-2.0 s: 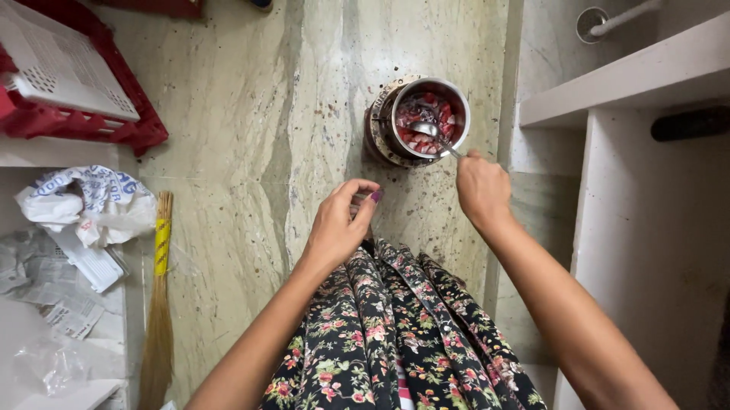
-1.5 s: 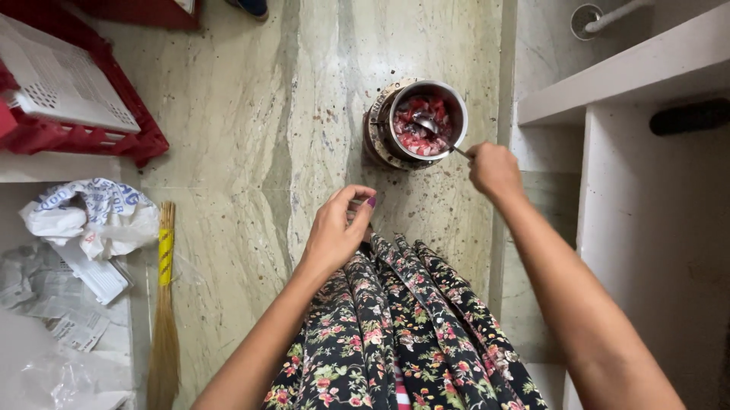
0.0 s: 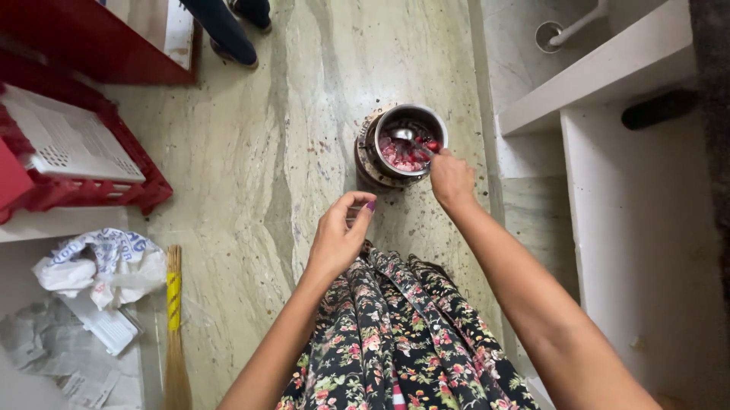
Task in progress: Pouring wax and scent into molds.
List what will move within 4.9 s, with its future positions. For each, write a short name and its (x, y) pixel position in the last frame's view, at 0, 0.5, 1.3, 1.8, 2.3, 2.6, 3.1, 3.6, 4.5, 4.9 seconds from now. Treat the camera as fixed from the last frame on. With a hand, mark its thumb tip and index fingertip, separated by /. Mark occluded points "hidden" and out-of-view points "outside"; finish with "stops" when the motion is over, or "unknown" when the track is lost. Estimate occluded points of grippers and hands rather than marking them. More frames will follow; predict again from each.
steel ladle: (422, 147) (421, 161) (406, 146) (407, 152) (418, 152) (417, 158) (412, 175) (425, 156) (416, 168) (432, 145)
left hand: (368, 207)/(371, 199) (375, 191)/(377, 184) (362, 179)/(365, 173) (363, 175)/(366, 168) (362, 176)/(366, 172) (379, 175)/(383, 171) (384, 186)/(388, 184) (376, 188)/(381, 181) (376, 181)/(381, 176) (369, 184)/(375, 178)
right hand: (444, 164)/(442, 166) (445, 172)/(446, 176) (427, 164)/(425, 164) (429, 161)/(426, 161) (446, 164)/(439, 164) (446, 167)/(442, 170) (433, 179)/(433, 182) (444, 173)/(441, 175) (441, 177)/(438, 178) (452, 160)/(450, 163)

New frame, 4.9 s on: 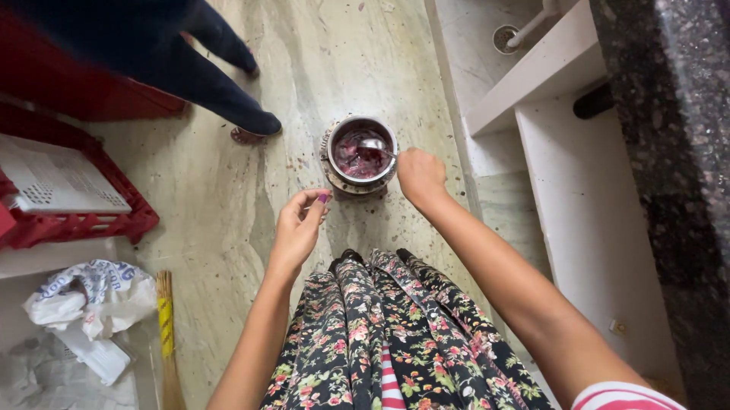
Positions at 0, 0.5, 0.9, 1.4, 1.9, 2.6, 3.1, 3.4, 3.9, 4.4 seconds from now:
steel ladle: (388, 153) (375, 163) (389, 181) (387, 146) (385, 160) (384, 175) (383, 147) (390, 165) (384, 172) (390, 169)
left hand: (322, 200)/(329, 193) (312, 205)/(318, 198) (310, 212)/(317, 205) (311, 207)/(317, 201) (310, 212)/(317, 204) (314, 213)/(321, 205) (311, 215)/(318, 208) (311, 218)/(319, 211) (318, 217)/(325, 212) (320, 218)/(327, 212)
right hand: (409, 164)/(409, 167) (397, 171)/(396, 172) (403, 183)/(401, 187) (413, 163)/(411, 158) (400, 174)/(402, 178) (403, 186)/(400, 191) (401, 160)/(405, 160) (406, 179)/(407, 179) (396, 179)/(394, 183) (403, 182)/(400, 188)

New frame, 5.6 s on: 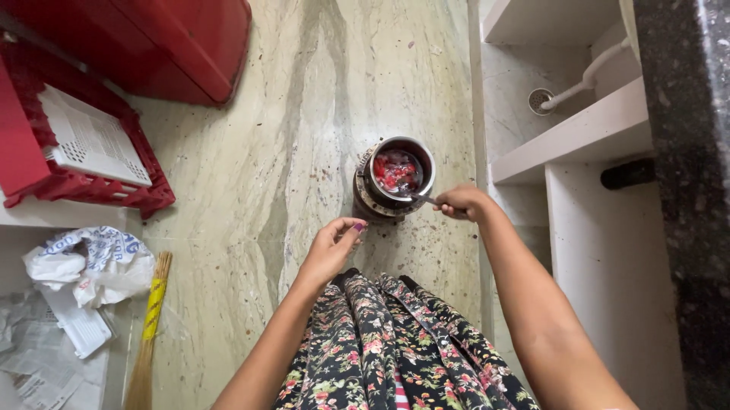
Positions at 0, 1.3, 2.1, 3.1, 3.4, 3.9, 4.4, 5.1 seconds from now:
steel ladle: (424, 199) (423, 172) (422, 192) (422, 184) (431, 182) (429, 185) (434, 210) (434, 201)
left hand: (358, 229)/(364, 225) (357, 231)/(364, 228) (363, 234)/(370, 231) (366, 231)/(374, 227) (364, 233)/(371, 229) (366, 229)/(374, 226) (372, 228)/(381, 227) (356, 228)/(364, 225)
right hand: (437, 202)/(435, 207) (445, 183)/(443, 181) (442, 211)/(434, 204) (441, 191)/(443, 193) (455, 190)/(449, 192) (448, 202)/(439, 194) (452, 243)/(446, 232) (443, 245)/(442, 229)

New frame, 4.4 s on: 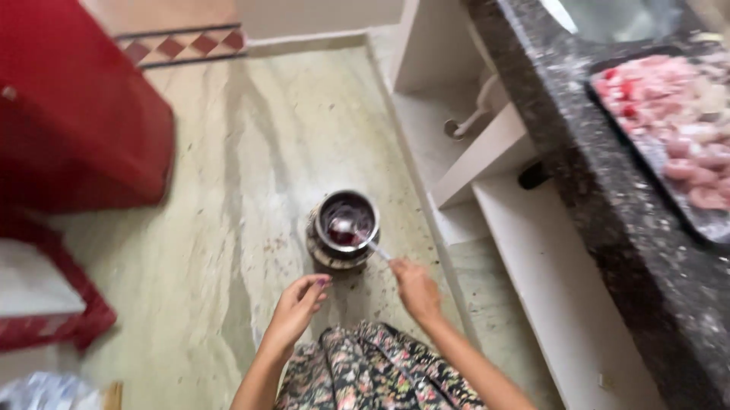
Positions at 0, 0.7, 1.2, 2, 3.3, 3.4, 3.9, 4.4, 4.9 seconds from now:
steel ladle: (373, 247) (369, 240) (372, 248) (661, 239) outside outside (726, 141) (705, 166) (720, 160)
left hand: (318, 282)/(328, 278) (303, 287)/(312, 283) (304, 285)/(314, 281) (400, 289)/(407, 287) (659, 145)/(626, 90) (655, 140)/(614, 89) (654, 92)/(630, 76) (673, 98)/(670, 81) (643, 90)/(636, 77)
right hand: (398, 271)/(390, 263) (390, 275)/(384, 262) (388, 271)/(384, 259) (663, 296)/(657, 277) outside outside outside (715, 192)/(707, 179) outside/(723, 179)

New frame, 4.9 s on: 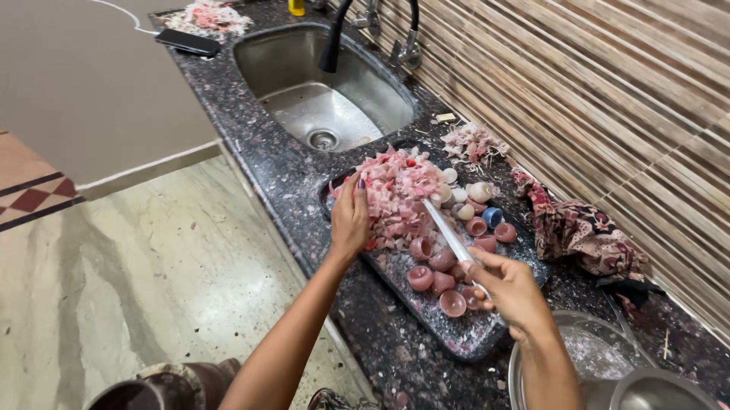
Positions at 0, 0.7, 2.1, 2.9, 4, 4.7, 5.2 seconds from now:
steel ladle: (448, 236) (451, 250) (187, 387) (178, 376) (438, 244) (404, 262) (408, 262)
scoop of pink wax shavings: (411, 179) (407, 219) (95, 386) outside stops
left hand: (359, 187)/(358, 172) (287, 265)/(294, 249) outside/(28, 395) outside (315, 255)/(311, 235) (377, 194)/(372, 181) (394, 192)/(389, 172)
right hand: (465, 267)/(462, 251) (475, 281)/(468, 264) outside/(218, 386) (218, 394)/(202, 384) (444, 282)/(454, 275) (407, 287)/(408, 279) (412, 285)/(404, 271)

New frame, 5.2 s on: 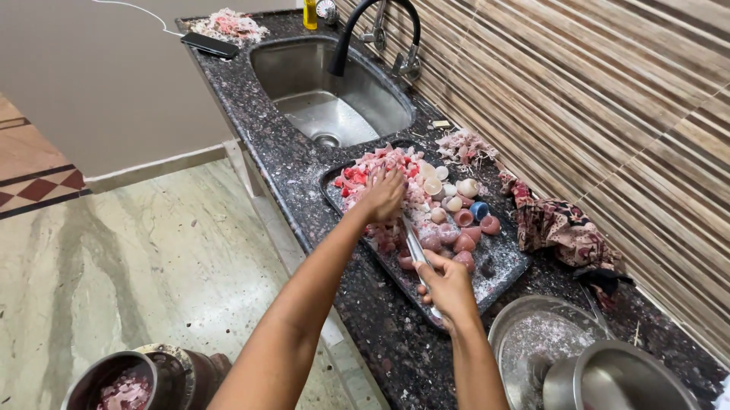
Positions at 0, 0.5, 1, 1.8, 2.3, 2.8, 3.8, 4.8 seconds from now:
steel ladle: (414, 243) (419, 233) (420, 236) (209, 334) (201, 356) (187, 348) (435, 207) (428, 191)
scoop of pink wax shavings: hidden (384, 180) (365, 184) (92, 323) (118, 364) (114, 377) (114, 377) hidden
left hand: (401, 183)/(398, 166) (334, 173)/(338, 162) (228, 236)/(248, 220) (27, 370)/(63, 343) (58, 401)/(88, 375) (68, 398)/(95, 375) (275, 253)/(286, 238) (365, 163)/(366, 157)
right hand: (417, 263)/(410, 252) (431, 258)/(428, 246) (433, 262)/(428, 250) (238, 356)/(241, 338) (224, 368)/(220, 358) (235, 373)/(215, 365) (444, 237)/(448, 223) (453, 234)/(443, 219)

